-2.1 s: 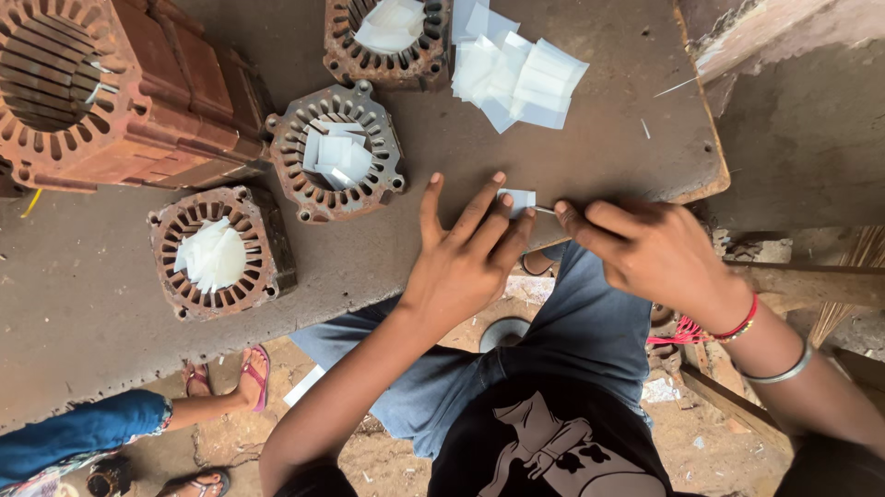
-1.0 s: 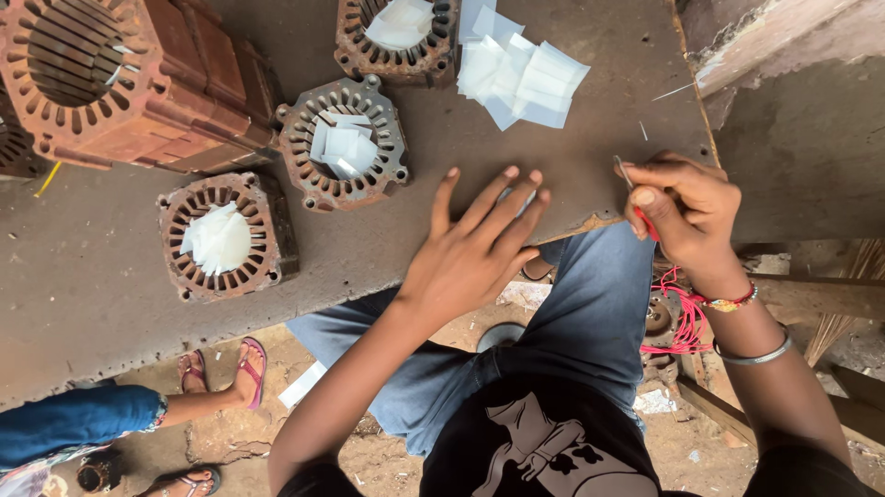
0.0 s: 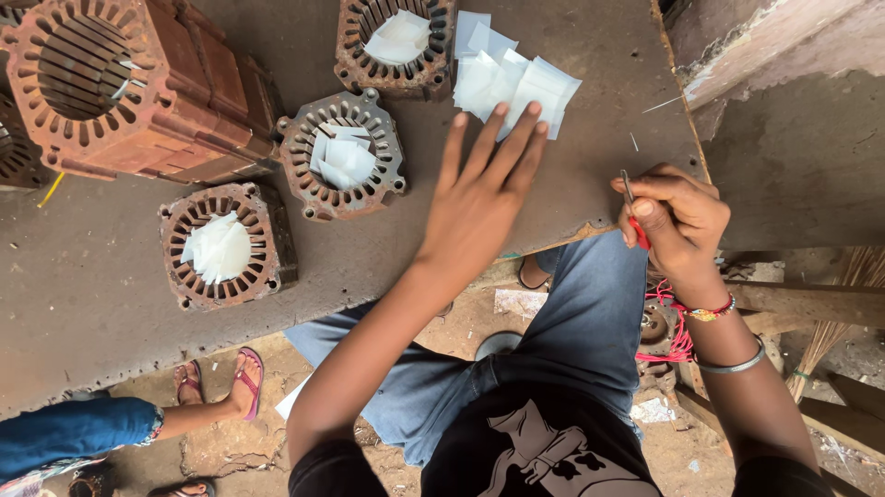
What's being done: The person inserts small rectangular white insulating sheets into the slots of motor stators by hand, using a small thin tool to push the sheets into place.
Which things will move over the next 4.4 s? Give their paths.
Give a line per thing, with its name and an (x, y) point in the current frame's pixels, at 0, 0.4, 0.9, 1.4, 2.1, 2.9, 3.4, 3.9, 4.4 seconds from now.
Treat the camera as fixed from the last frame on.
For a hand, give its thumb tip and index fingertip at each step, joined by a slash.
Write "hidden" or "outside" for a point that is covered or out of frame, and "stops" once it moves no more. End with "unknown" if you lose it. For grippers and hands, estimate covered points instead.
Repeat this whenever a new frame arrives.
small red-handled screwdriver: (633, 210) (628, 208) (554, 209) (551, 209) (580, 260) (559, 225) (550, 228) (625, 210) (629, 210)
white insulating sheet: (535, 120) (521, 183) (518, 188) (517, 183) (527, 211) (523, 210) (518, 209) (421, 180) hidden
left hand: (521, 177)/(537, 124) (513, 246)/(524, 202) (514, 242)/(526, 205) (521, 237)/(529, 185) (498, 233)/(519, 212) (522, 255)/(528, 228) (522, 251)/(524, 207) (399, 191)/(423, 173) (486, 182)/(517, 127)
right hand: (638, 201)/(624, 189) (630, 202)/(621, 193) (603, 243)/(551, 203) (599, 234)/(556, 204) (635, 282)/(589, 254) (614, 246)/(561, 222) (605, 248)/(564, 228) (621, 200)/(612, 182) (634, 204)/(625, 188)

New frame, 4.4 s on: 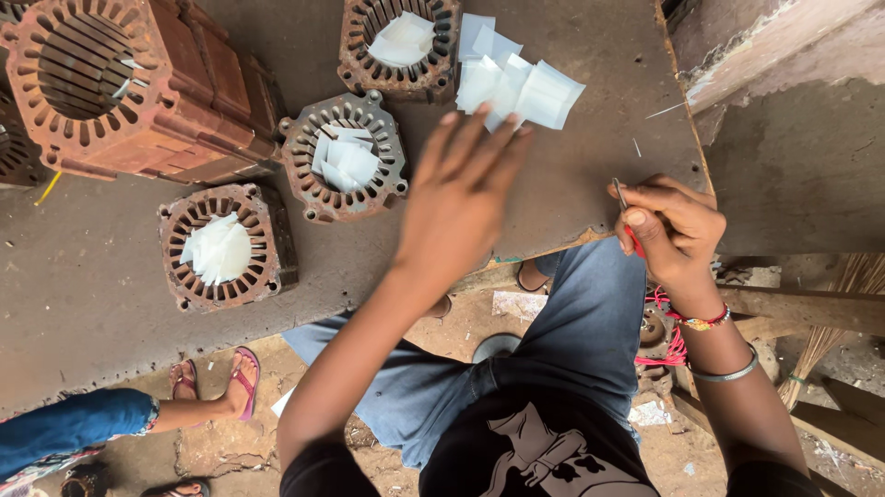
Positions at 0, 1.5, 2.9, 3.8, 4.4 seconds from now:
small red-handled screwdriver: (626, 215) (547, 234) (543, 215) (622, 215) (620, 222)
white insulating sheet: hidden (540, 126) (540, 126) (540, 126) (543, 162)
left hand: (485, 187)/(515, 133) (516, 244)/(519, 214) (509, 256)/(517, 227) (357, 171)/(347, 150) (564, 224)/(542, 159)
right hand: (632, 210)/(622, 193) (608, 252)/(560, 230) (590, 248)/(549, 212) (619, 205)/(610, 188) (623, 220)/(616, 202)

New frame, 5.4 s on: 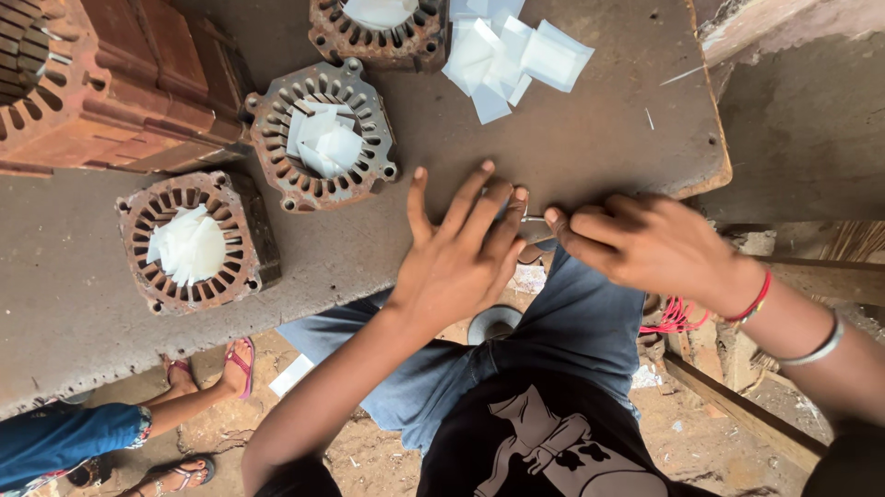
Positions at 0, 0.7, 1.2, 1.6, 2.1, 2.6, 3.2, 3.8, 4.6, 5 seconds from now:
small red-handled screwdriver: (545, 218) (565, 274) (569, 213) (539, 206) (530, 224) (613, 207) (626, 210) (608, 198) (612, 192) (620, 194)
white insulating sheet: (509, 204) (485, 201) (501, 204) (496, 204) (494, 206) (460, 211) hidden hidden hidden hidden
left hand: (517, 247)/(512, 198) (494, 236)/(498, 211) (494, 239)/(508, 207) (502, 250)/(510, 211) (515, 244)/(501, 190) (453, 234)/(463, 232) (504, 167)/(517, 119) (521, 230)/(522, 181) (565, 246)/(549, 162) (546, 214)/(530, 152)
right hand: (596, 239)/(556, 220) (610, 296)/(573, 270) (608, 236)/(577, 207) (589, 240)/(542, 202) (577, 251)/(538, 222) (615, 198)/(607, 178) (626, 201)/(620, 181) (610, 197)/(603, 183) (618, 194)/(610, 179) (623, 195)/(614, 184)

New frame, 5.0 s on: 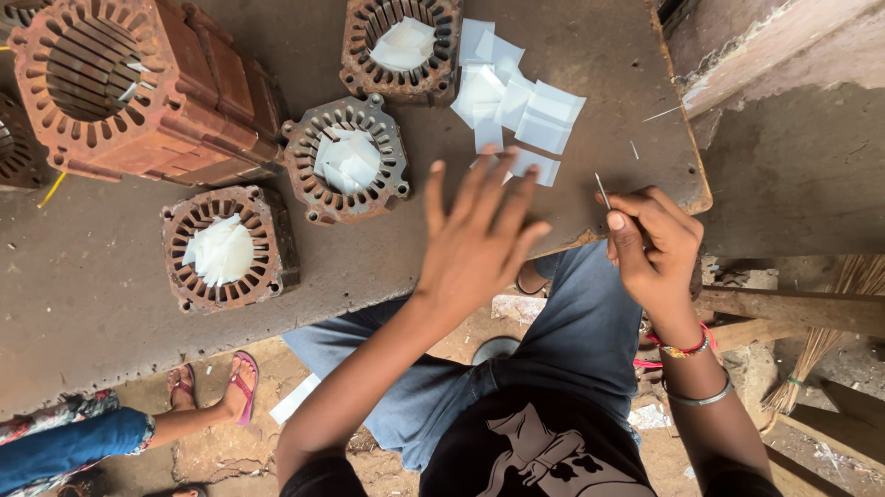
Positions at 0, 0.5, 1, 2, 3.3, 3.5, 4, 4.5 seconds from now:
small red-handled screwdriver: (610, 210) (614, 211) (617, 213) (580, 212) (571, 249) (553, 221) (546, 214) (543, 219)
small white insulating sheet: (495, 173) (495, 209) hidden hidden hidden hidden hidden hidden
white insulating sheet: (534, 167) (534, 167) (534, 167) (514, 213) (508, 216) (510, 216) (507, 210) (510, 206)
left hand: (542, 227)/(527, 172) (499, 228)/(490, 223) (333, 173)/(355, 136) (519, 267)/(534, 222) (490, 249)/(510, 224) (508, 268)/(528, 226) (512, 257)/(519, 224) (509, 254)/(514, 201)
right hand: (613, 210)/(605, 201) (617, 209)/(606, 202) (619, 211)/(608, 204) (595, 223)/(578, 197) (618, 265)/(576, 245) (590, 244)/(556, 215) (595, 250)/(547, 208) (585, 245)/(553, 216)

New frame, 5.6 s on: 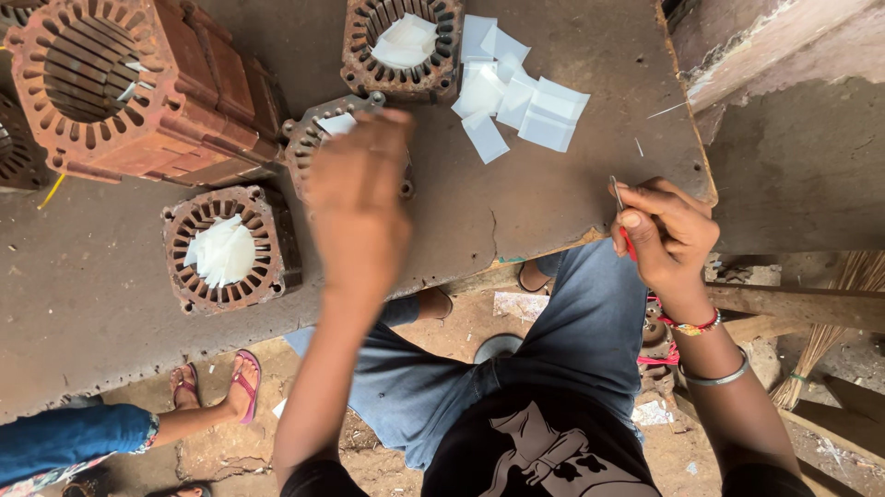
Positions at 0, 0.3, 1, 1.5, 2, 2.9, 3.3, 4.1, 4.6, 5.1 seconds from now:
small red-handled screwdriver: (624, 218) (626, 220) (559, 217) (553, 232) (548, 304) (557, 217) (545, 233) (629, 218) (637, 215) (640, 211)
white insulating sheet: (336, 124) (336, 124) (336, 124) (336, 124) (336, 124) (336, 124) (336, 124) (336, 124) (341, 108) (367, 113)
white insulating sheet: (546, 131) (547, 128) (522, 203) (521, 207) (517, 221) (514, 219) (505, 221) hidden hidden hidden
left hand: (375, 173)/(396, 114) (567, 194)/(556, 134) (525, 258)/(532, 215) (533, 245)/(533, 204) (506, 238)/(512, 219) (530, 272)/(536, 227) (512, 261)/(518, 231) (514, 276)/(525, 245) (389, 153)/(356, 102) (391, 155)/(365, 114)
right hand: (625, 210)/(618, 190) (628, 208)/(620, 195) (608, 250)/(559, 213) (598, 259)/(559, 227) (569, 317)/(546, 291) (595, 241)/(556, 211) (593, 260)/(547, 226) (631, 211)/(623, 196) (644, 207)/(629, 193) (648, 205)/(630, 190)

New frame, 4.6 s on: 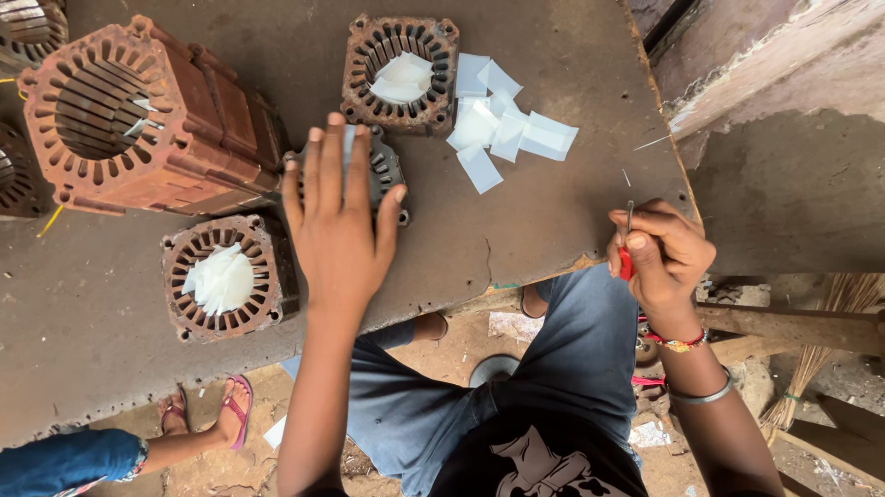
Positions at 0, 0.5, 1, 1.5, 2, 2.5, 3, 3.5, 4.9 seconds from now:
small red-handled screwdriver: (628, 240) (630, 237) (632, 235) (636, 238) (640, 240) (644, 243) (644, 245) (636, 247) (569, 249)
white insulating sheet: (346, 142) (369, 146) (366, 171) (372, 194) (378, 215) stops
white insulating sheet: (548, 138) (548, 138) (548, 138) (548, 138) (552, 138) (542, 180) (540, 188) (520, 227) (524, 234)
left hand: (390, 183)/(359, 136) (392, 185)/(367, 146) (401, 188)/(381, 152) (399, 188)/(368, 161) (583, 217)/(558, 149) (561, 242)/(552, 193) (566, 246)/(549, 188) (549, 287)/(535, 219) (507, 271)/(531, 235)
right hand: (634, 233)/(619, 220) (637, 232)/(621, 216) (638, 230)/(623, 215) (643, 233)/(627, 216) (648, 226)/(628, 208) (652, 231)/(630, 210) (652, 232)/(630, 213) (639, 234)/(623, 215) (603, 274)/(569, 245)

